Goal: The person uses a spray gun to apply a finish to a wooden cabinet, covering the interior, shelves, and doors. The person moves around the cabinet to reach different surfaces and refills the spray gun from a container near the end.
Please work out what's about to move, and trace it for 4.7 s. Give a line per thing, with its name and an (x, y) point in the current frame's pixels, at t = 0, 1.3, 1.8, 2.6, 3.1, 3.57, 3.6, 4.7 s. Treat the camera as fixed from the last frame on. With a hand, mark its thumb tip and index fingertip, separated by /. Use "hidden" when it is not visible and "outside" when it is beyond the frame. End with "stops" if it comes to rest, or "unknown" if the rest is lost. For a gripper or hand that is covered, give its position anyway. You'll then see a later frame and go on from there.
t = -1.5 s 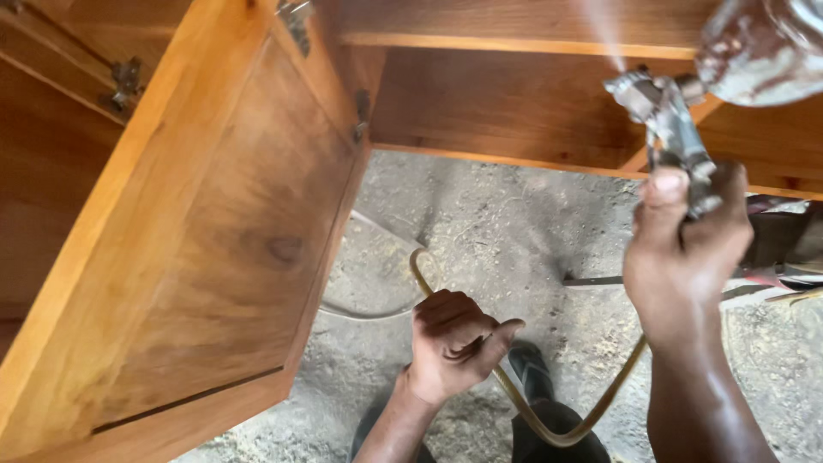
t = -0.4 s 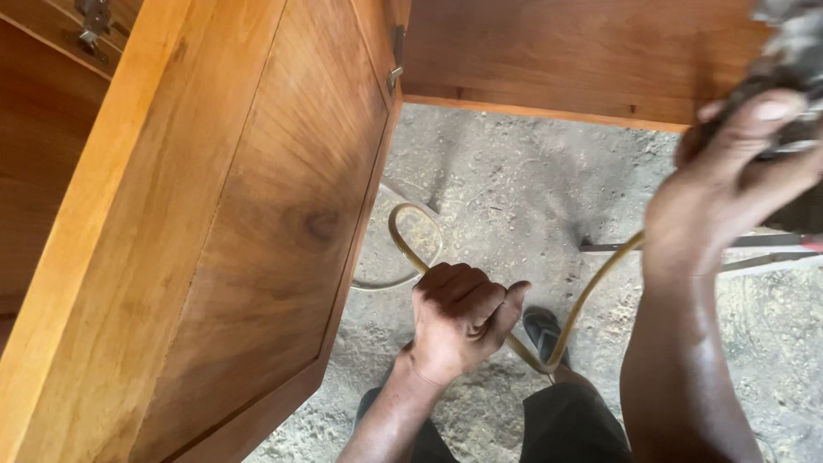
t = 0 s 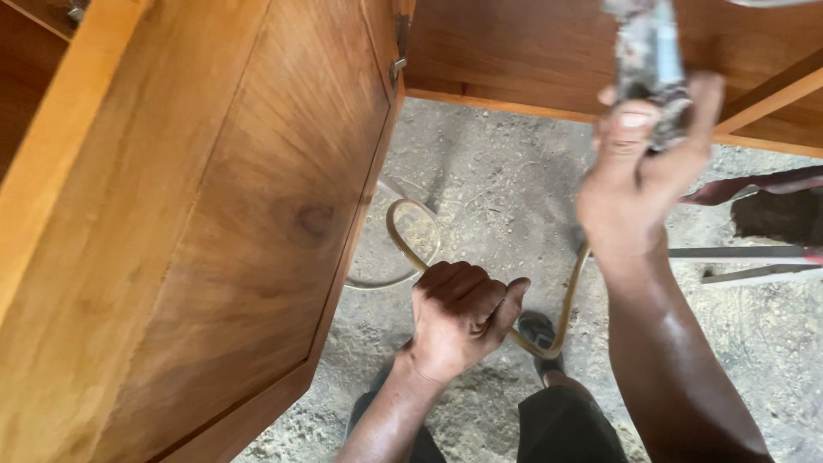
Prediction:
metal spray gun with cup: (647, 51) (710, 152) (727, 80) outside outside outside outside outside
yellowish air hose: (527, 345) (526, 295) (634, 442) outside outside (722, 462) (725, 462) outside
left hand: (523, 284)/(489, 315) (521, 259)/(500, 279) (590, 375)/(559, 407) outside (601, 343)/(575, 390) (648, 333)/(620, 375) (651, 335)/(621, 377) (562, 364)/(548, 399)
right hand: (637, 112)/(636, 90) (745, 160)/(716, 125) (773, 178)/(733, 134) (767, 8)/(654, 27) outside outside outside outside/(783, 150)

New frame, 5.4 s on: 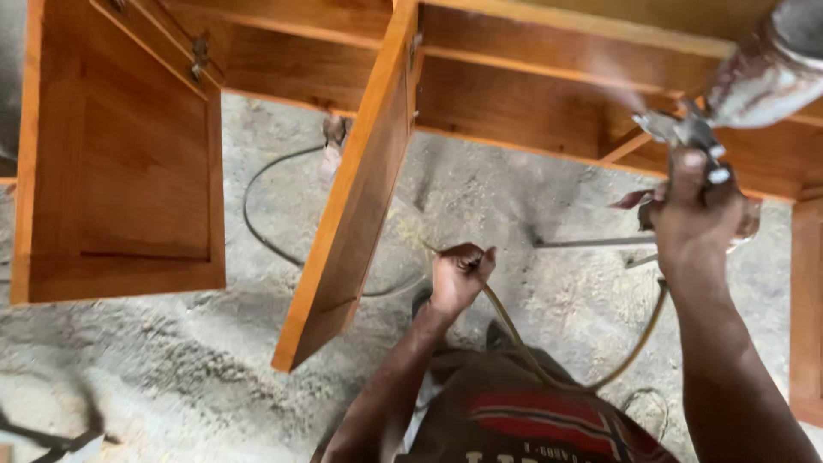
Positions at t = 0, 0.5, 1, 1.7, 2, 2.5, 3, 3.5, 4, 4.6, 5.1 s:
metal spray gun with cup: (694, 126) (607, 105) (565, 98) (525, 87) (534, 81) (658, 101) (646, 115) (638, 158) (526, 224) (633, 227) outside
yellowish air hose: (514, 337) (492, 338) (481, 332) (476, 327) (476, 320) (499, 322) (505, 329) (506, 330) (480, 314) (513, 318) (594, 324)
left hand: (493, 252)/(476, 269) (477, 250)/(461, 266) (467, 246)/(453, 263) (460, 246)/(444, 261) (461, 250)/(442, 269) (492, 252)/(473, 266) (500, 253)/(481, 269) (500, 259)/(476, 273) (481, 265)/(462, 275) (507, 279)/(489, 286) (582, 324)/(583, 302)
right hand: (693, 148)/(677, 155) (607, 130)/(598, 144) (560, 124)/(563, 130) (525, 115)/(530, 117) (530, 103)/(544, 107) (648, 124)/(648, 132) (633, 141)/(637, 146) (623, 186)/(635, 186) (517, 263)/(548, 239) (607, 275)/(616, 242) (804, 314)/(801, 291)

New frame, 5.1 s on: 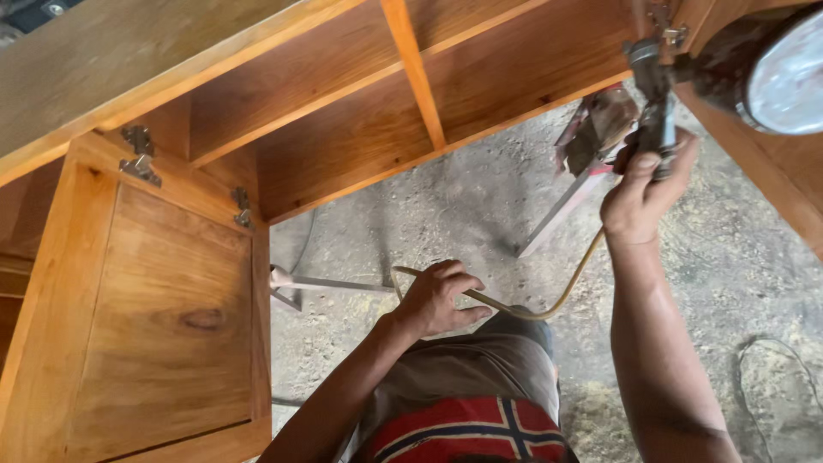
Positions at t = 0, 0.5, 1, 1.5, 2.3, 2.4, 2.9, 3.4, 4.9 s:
metal spray gun with cup: (662, 87) (664, 126) (598, 176) (672, 77) (396, 158) (391, 174) (346, 219) (332, 224) (550, 156)
yellowish air hose: (502, 307) (539, 322) (611, 341) (551, 332) (354, 423) (343, 429) (324, 441) (333, 449) (421, 371)
left hand: (486, 316)/(477, 291) (507, 312)/(501, 298) (586, 338)/(579, 320) (519, 319)/(505, 301) (338, 353)/(313, 382) (333, 359)/(301, 392) (325, 376)/(303, 402) (329, 376)/(309, 405) (405, 354)/(400, 333)
right hand: (647, 159)/(652, 137) (676, 191)/(656, 165) (635, 210)/(629, 190) (684, 119)/(671, 127) (384, 203)/(406, 180) (380, 217)/(401, 196) (342, 255)/(357, 242) (337, 254)/(359, 257) (547, 185)/(541, 208)

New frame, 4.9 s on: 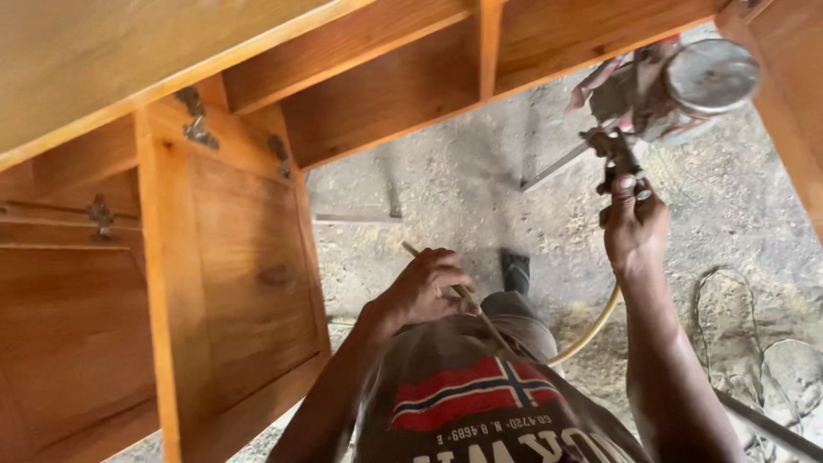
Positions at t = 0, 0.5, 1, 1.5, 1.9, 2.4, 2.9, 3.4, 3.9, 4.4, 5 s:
metal spray gun with cup: (630, 139) (660, 72) (621, 14) (671, 25) outside (690, 85) outside (602, 103) (499, 94) (425, 110) (435, 104)
yellowish air hose: (489, 324) (565, 263) (574, 234) (583, 234) (601, 227) (608, 237) (620, 214) (538, 264) (437, 328) (418, 340) (415, 343)
left hand: (475, 310)/(467, 291) (542, 226)/(535, 218) (546, 205)/(532, 194) (565, 218)/(549, 201) (570, 214)/(561, 202) (590, 222)/(579, 205) (593, 202)/(579, 188) (527, 248)/(510, 237) (408, 284)/(398, 300) (392, 293)/(385, 308) (392, 294)/(384, 311)
right hand: (627, 173)/(605, 184) (654, 96)/(646, 106) (619, 29)/(621, 26) (661, 49)/(659, 53) (732, 12)/(723, 36) (695, 117)/(690, 128) (749, 39)/(760, 39) (614, 129)/(609, 124) (492, 105)/(501, 106) (428, 131)/(447, 132) (429, 126)/(451, 123)

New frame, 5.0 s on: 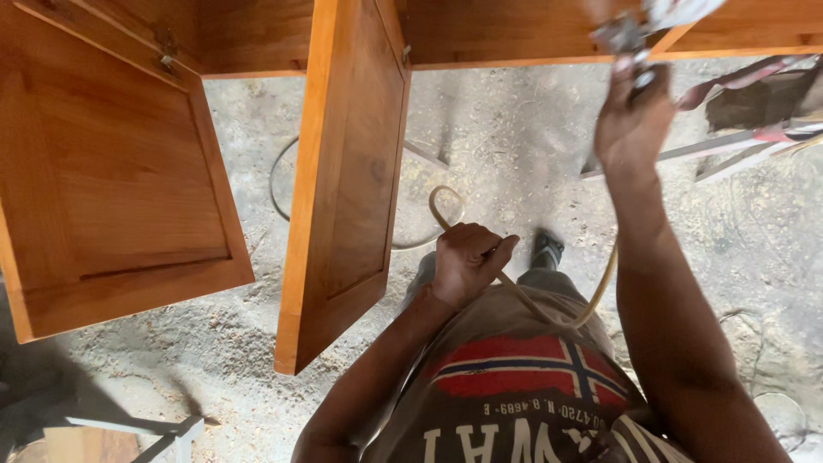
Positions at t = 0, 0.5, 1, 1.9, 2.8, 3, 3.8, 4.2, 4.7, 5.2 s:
metal spray gun with cup: (635, 36) (707, 135) outside outside outside outside outside outside outside outside
yellowish air hose: (527, 301) (579, 285) (711, 269) (730, 169) (699, 176) (721, 172) (772, 134) (764, 128) (768, 145) (760, 132)
left hand: (515, 240)/(497, 256) (571, 221)/(539, 238) (720, 199)/(680, 209) (771, 106)/(739, 114) (733, 134)/(702, 138) (759, 122)/(738, 128) (805, 87)/(765, 94) (796, 77)/(760, 88) (799, 99)/(762, 108) (789, 86)/(756, 98)
right hand: (621, 61)/(633, 69) (703, 182)/(706, 174) outside outside outside outside outside outside outside outside

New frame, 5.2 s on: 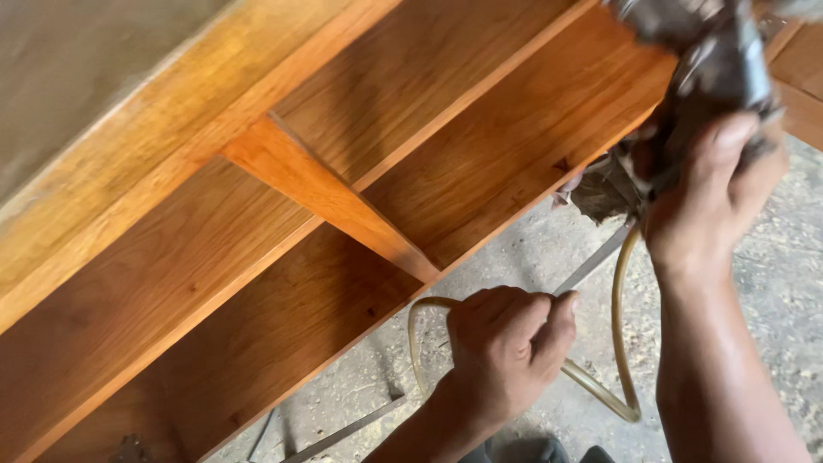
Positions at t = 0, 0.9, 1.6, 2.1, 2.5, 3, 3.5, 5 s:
metal spray gun with cup: (720, 51) (724, 121) (786, 44) outside outside (759, 279) hidden outside
yellowish air hose: (594, 387) (648, 441) (611, 440) outside outside outside outside outside
left hand: (569, 297)/(546, 332) (620, 331)/(580, 365) (594, 326)/(567, 357) (551, 418)/(503, 441) (580, 408)/(532, 436) (612, 410)/(563, 427) (627, 415)/(578, 437) outside
right hand: (735, 137)/(701, 100) (791, 223)/(752, 195) (754, 164)/(779, 154) (721, 333)/outside (811, 358)/outside (740, 408)/outside unknown

